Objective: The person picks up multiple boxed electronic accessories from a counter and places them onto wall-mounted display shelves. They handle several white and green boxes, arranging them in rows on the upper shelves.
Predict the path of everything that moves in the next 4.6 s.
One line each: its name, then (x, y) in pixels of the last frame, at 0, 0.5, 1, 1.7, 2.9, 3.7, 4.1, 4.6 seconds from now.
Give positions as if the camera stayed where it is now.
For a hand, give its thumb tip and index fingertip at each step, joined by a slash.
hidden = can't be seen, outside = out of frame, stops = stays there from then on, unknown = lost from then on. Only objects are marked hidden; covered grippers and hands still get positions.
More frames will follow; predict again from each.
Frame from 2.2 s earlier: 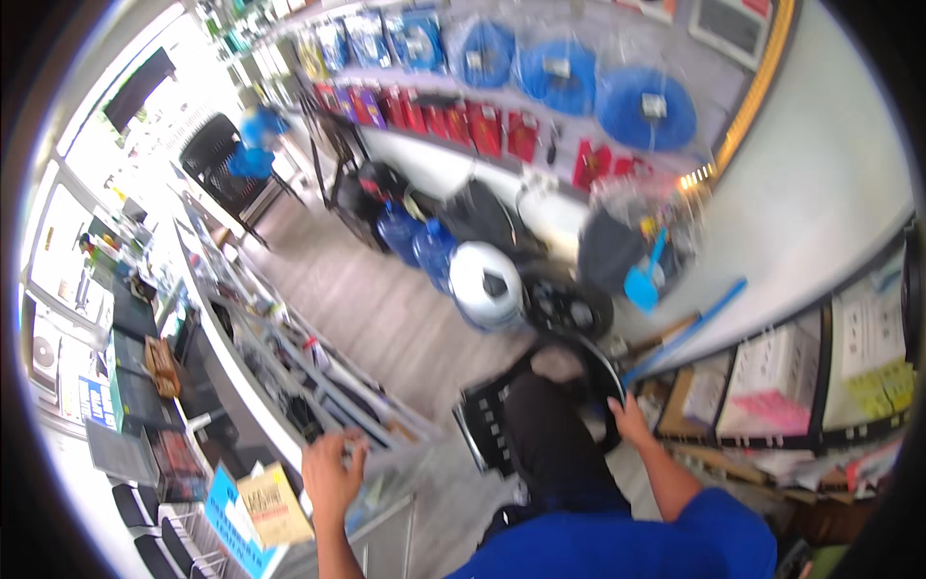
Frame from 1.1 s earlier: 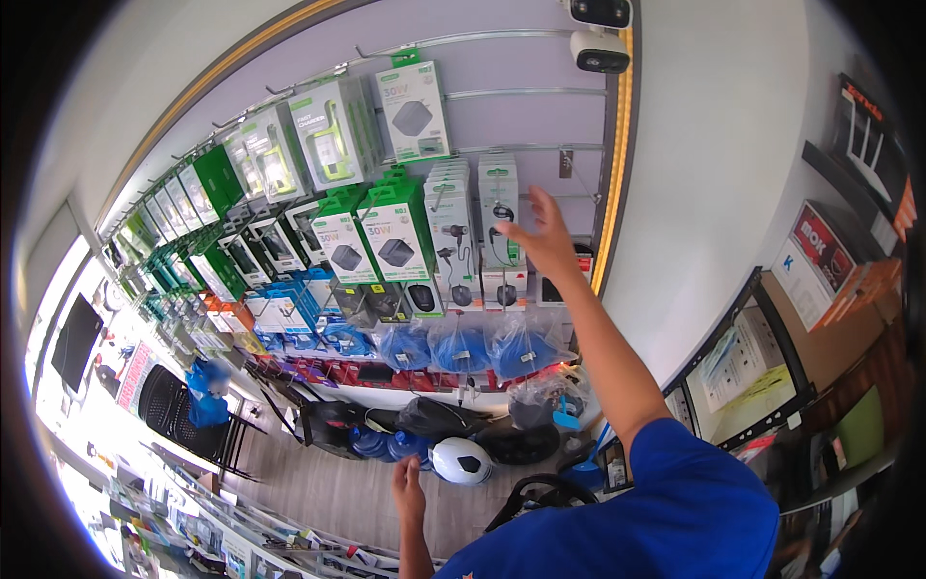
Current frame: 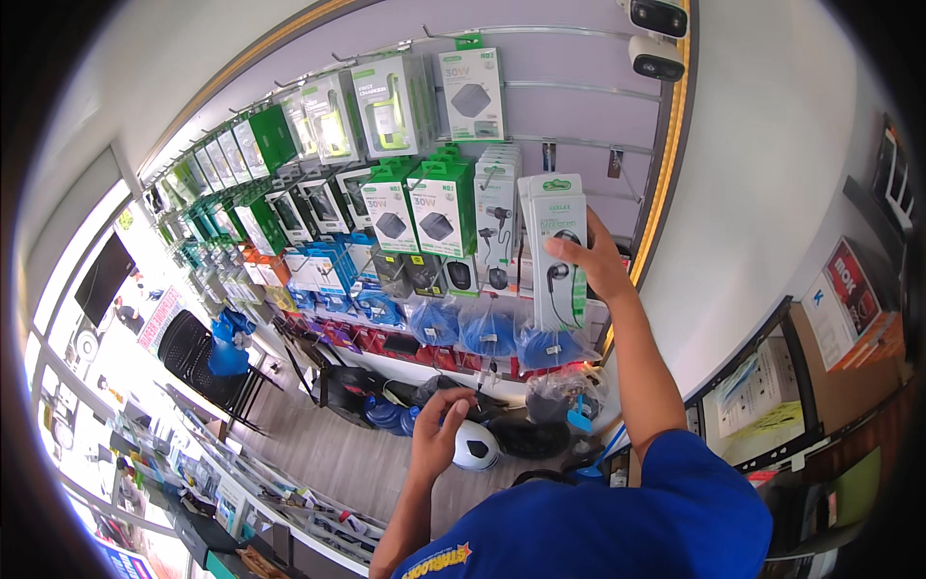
stack of white and green earphone boxes: (557, 253) (569, 271) (473, 405) (426, 442) (450, 424) (463, 401) (445, 437) (417, 443)
white and green earphone box: hidden hidden (428, 361) (387, 418) (371, 424) (397, 434) (355, 417) (354, 457)
left hand: (464, 403)/(469, 393) (560, 313)/(549, 271) (489, 443)/(468, 406) (460, 465)/(405, 443) (448, 469)/(413, 452) (439, 476)/(401, 449) (398, 453)/(391, 441) (407, 479)/(374, 468)
right hand: (552, 243)/(555, 209) (587, 270)/(572, 248) (480, 399)/(472, 378) (446, 454)/(422, 418) (450, 441)/(441, 429) (470, 419)/(454, 393) (446, 452)/(435, 431) (450, 449)/(431, 438)

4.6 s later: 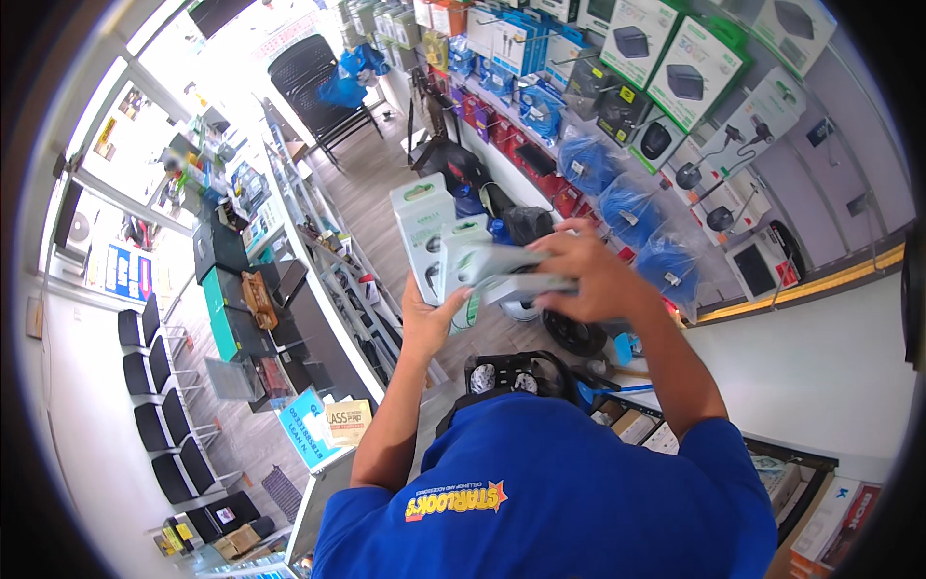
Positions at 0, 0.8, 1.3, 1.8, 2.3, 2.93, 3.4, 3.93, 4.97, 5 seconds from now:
stack of white and green earphone boxes: (514, 272) (571, 277) (638, 281) (481, 332) (449, 313) (456, 335) (612, 266) (584, 257) (551, 278) (560, 276)
white and green earphone box: (427, 239) (497, 241) (520, 267) (486, 262) (500, 265) (504, 259) (492, 226) (493, 234) (499, 255) (495, 256)
left hand: (465, 296)/(440, 263) (509, 279)/(498, 258) (518, 293)/(515, 261) (483, 298)/(481, 281) (493, 300)/(493, 281) (483, 299)/(486, 285) (535, 276)/(511, 248) (505, 278)/(507, 271) stops
right hand: (543, 304)/(532, 278) (571, 294)/(564, 272) (647, 281)/(640, 260) (532, 382)/(517, 342) (484, 360)/(473, 335) (510, 387)/(492, 347) (655, 283)/(626, 259) (581, 301)/(570, 255) (562, 281)/(553, 260) (569, 277)/(559, 257)

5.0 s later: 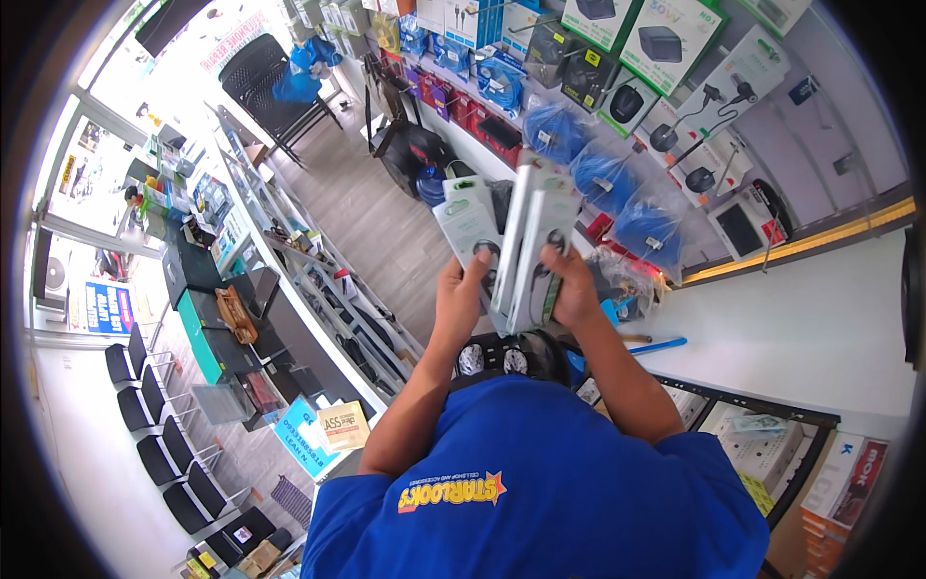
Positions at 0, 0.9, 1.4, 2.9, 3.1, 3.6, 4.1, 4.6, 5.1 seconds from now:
stack of white and green earphone boxes: (538, 249) (564, 236) (578, 240) (793, 185) (785, 165) (804, 144) (820, 122) (834, 102) hidden
white and green earphone box: hidden (471, 242) (487, 242) (505, 264) (503, 265) (538, 248) (620, 237) (792, 177) (803, 130)
white and green earphone box: (467, 234) (429, 246) (509, 199) (528, 231) (525, 232) (533, 197) (509, 199) (530, 229) (627, 194)
left hand: (474, 254)/(483, 248) (460, 256)/(467, 240) (504, 247)/(507, 241) (516, 262)/(523, 257) (504, 256)/(522, 254) (516, 245)/(522, 251) (506, 223)/(462, 165) (510, 245)/(500, 200) (599, 219)/(594, 152)
right hand: (547, 250)/(535, 229) (586, 218)/(556, 223) (559, 255)/(554, 238) (780, 183)/(806, 154) (776, 160)/(800, 138) (584, 253)/(595, 222) (616, 251)/(613, 222) (761, 205)/(795, 167) (732, 200)/(758, 165)

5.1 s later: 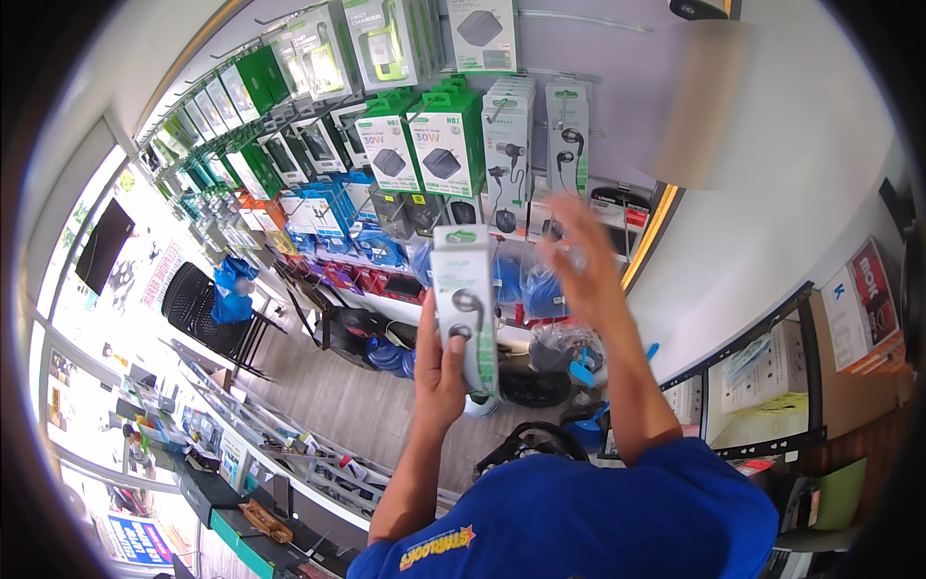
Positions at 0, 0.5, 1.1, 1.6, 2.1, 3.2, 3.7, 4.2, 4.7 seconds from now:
white and green earphone box: (466, 308) (555, 207) (565, 145) stops
stack of white earbud boxes: (506, 152) (506, 152) (506, 152) (509, 125) (463, 160) (476, 199) (549, 239) (581, 390) (561, 390)
white earbud box: hidden hidden hidden hidden (512, 106) (512, 106) (512, 106) (514, 126) (512, 158)
left hand: (457, 339)/(432, 293) (473, 350)/(473, 328) (507, 253)/(477, 218) (528, 151)/(480, 135) (502, 187)/(442, 162) (479, 207)/(459, 180) (427, 206)/(442, 189) (534, 141)/(497, 128) (525, 158)/(512, 139)
right hand: (549, 248)/(553, 203) (562, 205)/(558, 193) (585, 203)/(600, 183) (567, 365)/(566, 349) (535, 312)/(529, 296) (489, 188)/(482, 173) (545, 263)/(539, 213) (577, 412)/(584, 365) (561, 411)/(564, 364)

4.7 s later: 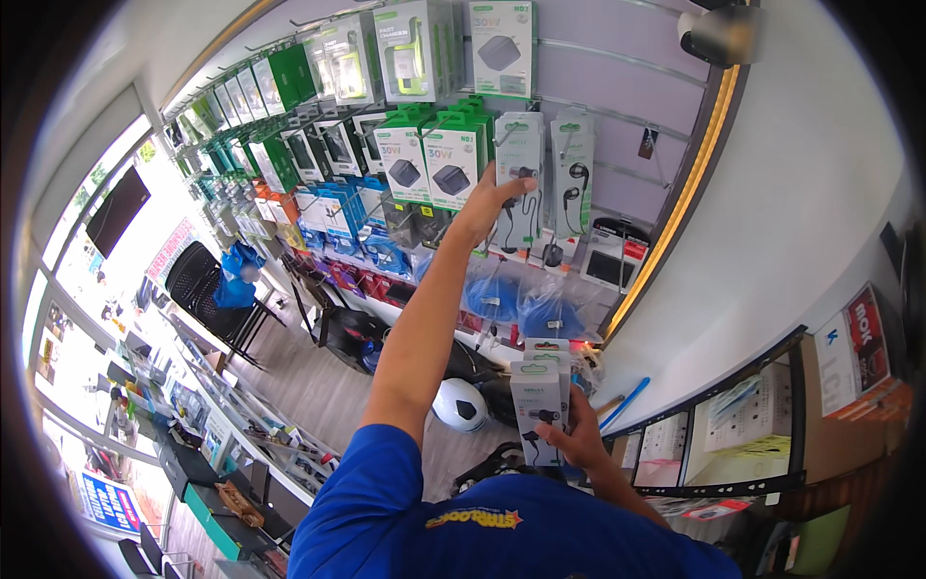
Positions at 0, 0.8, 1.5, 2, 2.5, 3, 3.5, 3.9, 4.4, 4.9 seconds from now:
stack of white earbud boxes: (541, 410) (520, 384) (388, 426) (387, 392) (371, 402) (374, 404) (438, 360) (392, 387) (384, 393) (398, 387)
white earbud box: (518, 181) (414, 289) (337, 422) (333, 398) (320, 415) (325, 421) (311, 409) (309, 396) (286, 399) (333, 430)
left hand: (531, 182)/(522, 162) (433, 278)/(424, 247) (347, 421)/(354, 417) (356, 401)/(355, 392) (357, 416)/(346, 406) (347, 417)/(344, 408) (320, 409)/(311, 403) (340, 408)/(339, 393) (346, 416)/(336, 410) (361, 437)/(342, 410)
right hand: (540, 430)/(548, 385) (545, 379)/(500, 366) (391, 419)/(381, 417) (390, 384)/(382, 395) (379, 387)/(368, 399) (383, 387)/(368, 400) (468, 341)/(437, 341) (416, 379)/(393, 381) (400, 385)/(383, 386) (412, 368)/(399, 370)

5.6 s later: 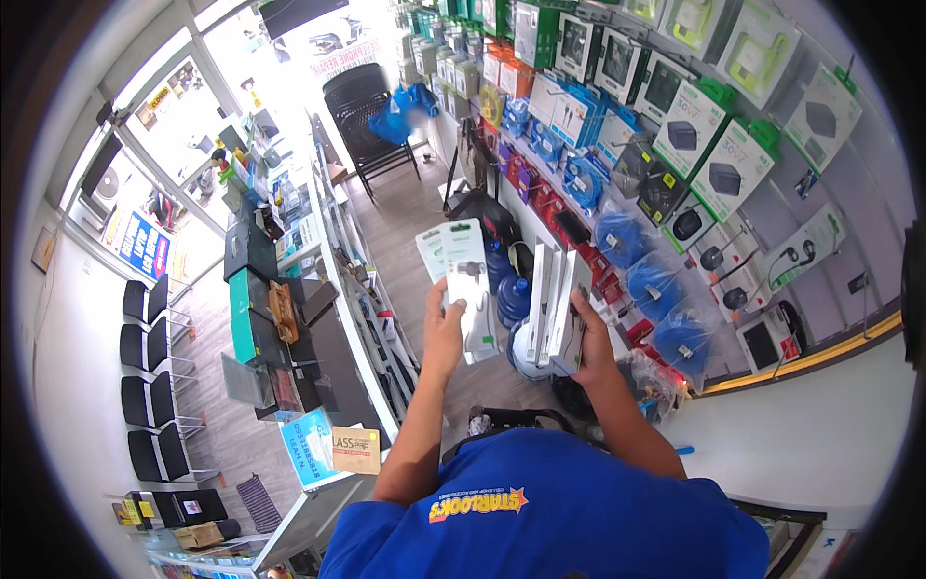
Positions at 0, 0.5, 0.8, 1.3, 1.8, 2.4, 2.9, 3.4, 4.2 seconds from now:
stack of white earbud boxes: (557, 307) (534, 306) (554, 306) (526, 312) (529, 315) (541, 311) (555, 315) (578, 317) (555, 335)
white earbud box: (434, 258) (461, 264) (450, 267) (463, 267) (467, 272) (498, 279) (479, 277) (474, 268) (506, 248)
left hand: (463, 301)/(452, 277) (491, 315)/(480, 287) (482, 306)/(474, 289) (501, 323)/(487, 293) (502, 320)/(486, 295) (504, 306)/(500, 289) (474, 293)/(476, 289) (488, 301)/(482, 284) (498, 254)/(484, 215)
right hand: (577, 292)/(552, 287) (543, 303)/(536, 290) (555, 300)/(548, 287) (531, 309)/(525, 294) (547, 302)/(532, 292) (548, 306)/(526, 306) (582, 311)/(554, 299) (611, 319)/(578, 299) (554, 365)/(544, 333)

